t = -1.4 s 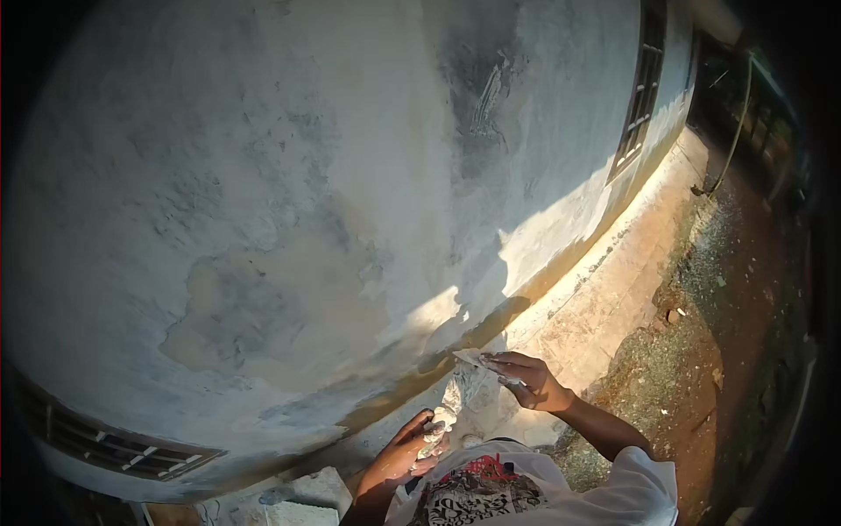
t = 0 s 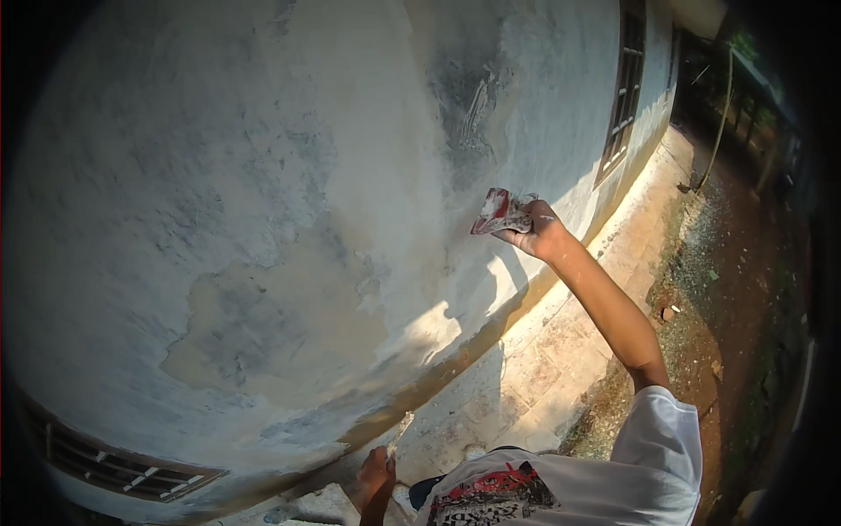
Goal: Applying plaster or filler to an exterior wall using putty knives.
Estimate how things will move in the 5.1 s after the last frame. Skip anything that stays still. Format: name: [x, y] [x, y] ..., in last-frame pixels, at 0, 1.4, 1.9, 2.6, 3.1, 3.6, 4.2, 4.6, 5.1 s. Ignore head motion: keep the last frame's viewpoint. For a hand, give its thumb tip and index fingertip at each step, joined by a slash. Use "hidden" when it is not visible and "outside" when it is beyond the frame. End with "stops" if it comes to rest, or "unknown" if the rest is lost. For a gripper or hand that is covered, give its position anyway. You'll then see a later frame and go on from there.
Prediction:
red plaster-covered scraper: [501, 214] [482, 172] [476, 87] [511, 59] [462, 148] [466, 157] [469, 123] [461, 187] [479, 82]
metal putty knife with handle: [398, 435] hidden hidden hidden hidden hidden [122, 272] [126, 186] [135, 185]
left hand: [394, 457]/[384, 449] [388, 479]/[374, 469] [393, 473]/[379, 465] [387, 473]/[374, 466] [383, 470]/[370, 463] [371, 472]/[360, 465] [120, 298]/[103, 286] [101, 201]/[89, 200] [101, 197]/[91, 202]
right hand: [521, 209]/[501, 203] [497, 149]/[481, 145] [485, 51]/[480, 59] [518, 62]/[502, 46] [484, 175]/[466, 142] [488, 179]/[468, 146] [490, 147]/[472, 113] [476, 210]/[455, 183] [483, 115]/[478, 90]

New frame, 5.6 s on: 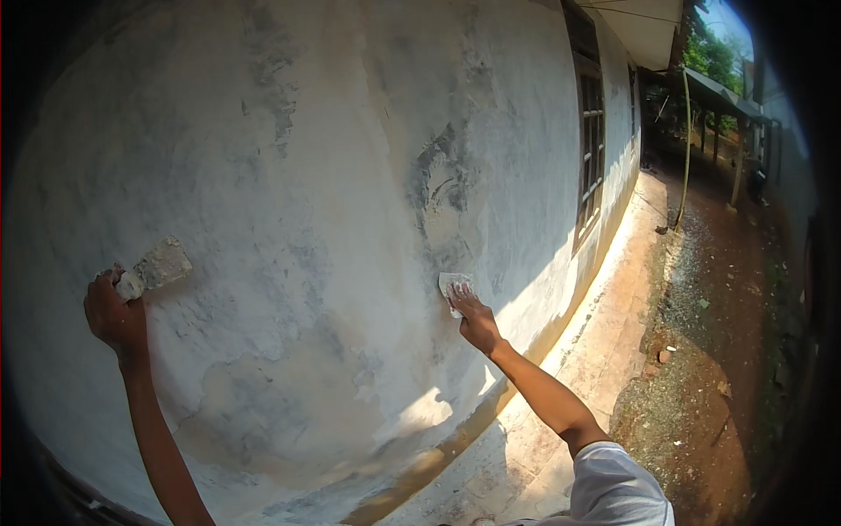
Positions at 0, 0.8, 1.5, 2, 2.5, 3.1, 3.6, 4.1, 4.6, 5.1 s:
red plaster-covered scraper: [456, 289] [445, 208] [441, 228] [470, 268] [444, 252] [455, 197] [442, 274] [443, 291] [449, 293] [451, 271]
right hand: [471, 307]/[455, 286] [471, 250]/[447, 222] [463, 256]/[441, 232] [487, 273]/[472, 256] [459, 279]/[442, 253] [462, 218]/[460, 195] [458, 292]/[445, 269] [463, 306]/[445, 283] [462, 313]/[448, 295] [455, 248]/[441, 247]

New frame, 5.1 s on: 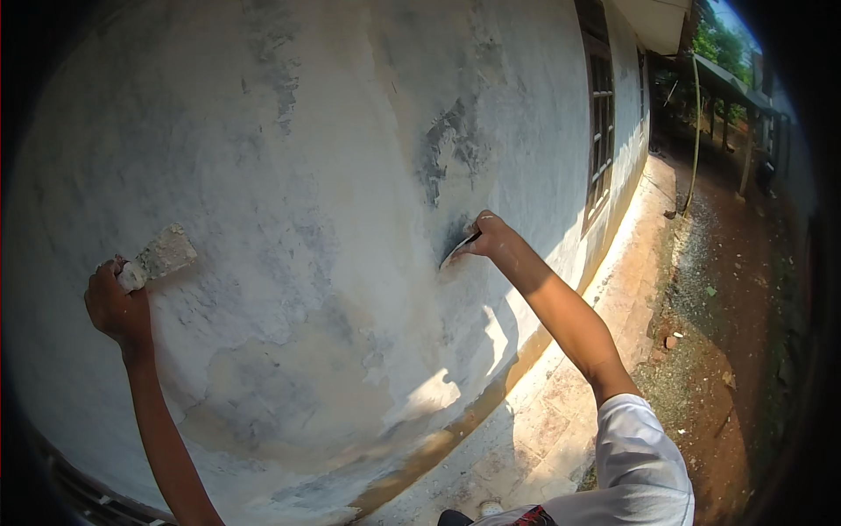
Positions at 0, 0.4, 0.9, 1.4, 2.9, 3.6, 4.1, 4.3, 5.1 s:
red plaster-covered scraper: [460, 247] [455, 182] [453, 164] [490, 148] [457, 204] [467, 117] [477, 262] [478, 253] [461, 219]
metal putty knife with handle: [159, 258] [163, 256] [163, 260] [160, 261] [154, 257] [146, 261] [152, 259] [172, 245] [176, 258]
left hand: [121, 259]/[116, 263] [123, 258]/[115, 261] [124, 258]/[118, 262] [122, 261]/[117, 264] [118, 260]/[112, 262] [118, 265]/[109, 263] [121, 262]/[112, 260] [136, 249]/[129, 252] [131, 259]/[124, 265]
right hand: [464, 223]/[450, 223] [463, 143]/[451, 145] [469, 196]/[451, 169] [497, 183]/[482, 147] [495, 215]/[459, 202] [491, 157]/[459, 132] [484, 281]/[468, 263] [480, 236]/[474, 232] [468, 249]/[448, 223]

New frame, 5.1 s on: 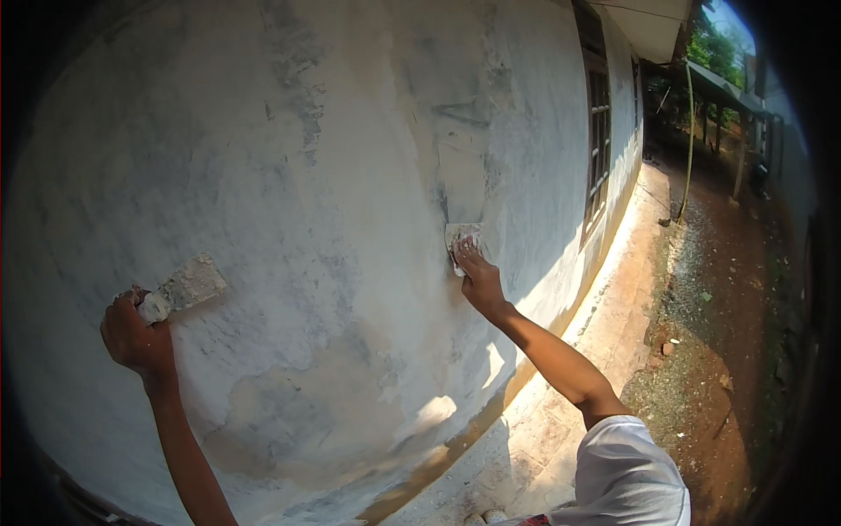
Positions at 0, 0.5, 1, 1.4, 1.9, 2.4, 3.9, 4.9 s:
red plaster-covered scraper: [464, 243] [460, 130] [476, 152] [474, 297] [452, 366] [456, 425] [501, 233] [468, 274]
metal putty knife with handle: [185, 289] [181, 293] [175, 299] [173, 291] [402, 444] [418, 457] [236, 471] [99, 335]
left hand: [137, 289]/[131, 296] [133, 290]/[130, 299] [131, 295]/[125, 300] [130, 290]/[123, 293] [406, 474]/[403, 462] [414, 491]/[417, 474] [248, 481]/[232, 474] [99, 346]/[82, 344]
right hand: [470, 272]/[452, 248] [483, 171]/[457, 143] [494, 190]/[470, 163] [486, 311]/[473, 295] [488, 390]/[465, 362] [482, 439]/[441, 424] [505, 248]/[498, 222] [485, 292]/[461, 283]

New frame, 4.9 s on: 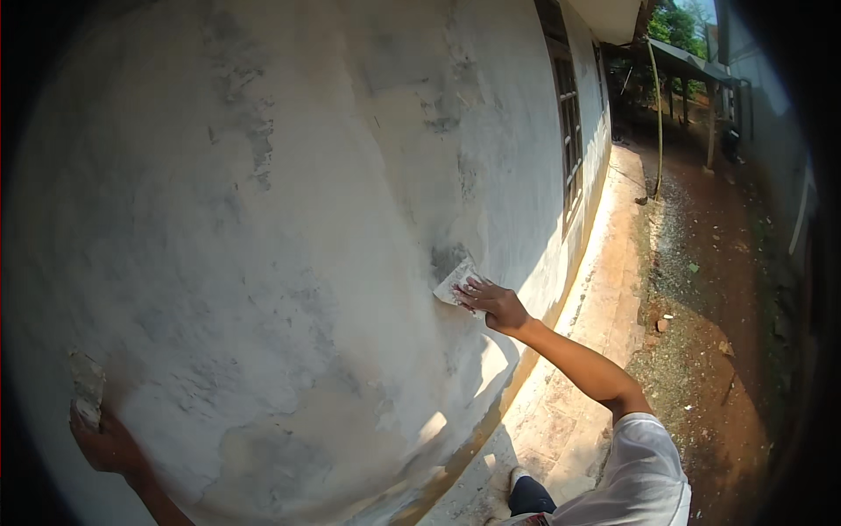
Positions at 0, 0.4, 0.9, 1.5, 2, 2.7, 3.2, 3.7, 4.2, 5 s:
red plaster-covered scraper: [461, 284] [398, 25] [467, 264] [472, 248] [464, 277] [469, 285] [467, 295] [475, 250] [467, 270] [493, 260]
right hand: [481, 301]/[455, 295] [437, 55]/[403, 29] [500, 269]/[468, 256] [501, 249]/[470, 235] [495, 284]/[463, 275] [498, 290]/[468, 282] [484, 304]/[460, 296] [493, 262]/[472, 244] [482, 284]/[462, 268] [516, 279]/[495, 263]

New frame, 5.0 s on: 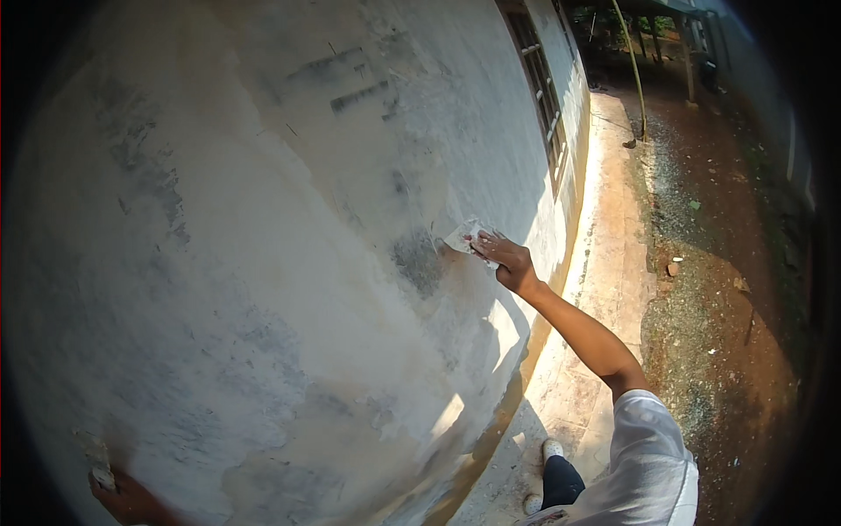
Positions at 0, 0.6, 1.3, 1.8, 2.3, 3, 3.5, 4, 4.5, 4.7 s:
red plaster-covered scraper: [470, 241] [486, 292] [442, 457] [489, 457] [501, 416] [383, 37] [415, 156] [448, 274] outside [298, 32]
metal putty knife with handle: [96, 460] [99, 458] [436, 491] [462, 479] [398, 507] [121, 462] [133, 469] [138, 470] [137, 473] [140, 481]
left hand: [98, 463]/[88, 466] [100, 463]/[88, 467] [437, 510]/[441, 490] [448, 507]/[440, 494] [403, 524]/[387, 512] [131, 484]/[112, 475] [132, 478]/[116, 480] stops
right hand: [501, 257]/[473, 245] [496, 310]/[481, 295] [494, 452]/[445, 463] [511, 446]/[494, 446] [546, 408]/[526, 403] [399, 59]/[381, 36] [449, 171]/[406, 151] [477, 282]/[442, 274] outside [339, 56]/[298, 41]

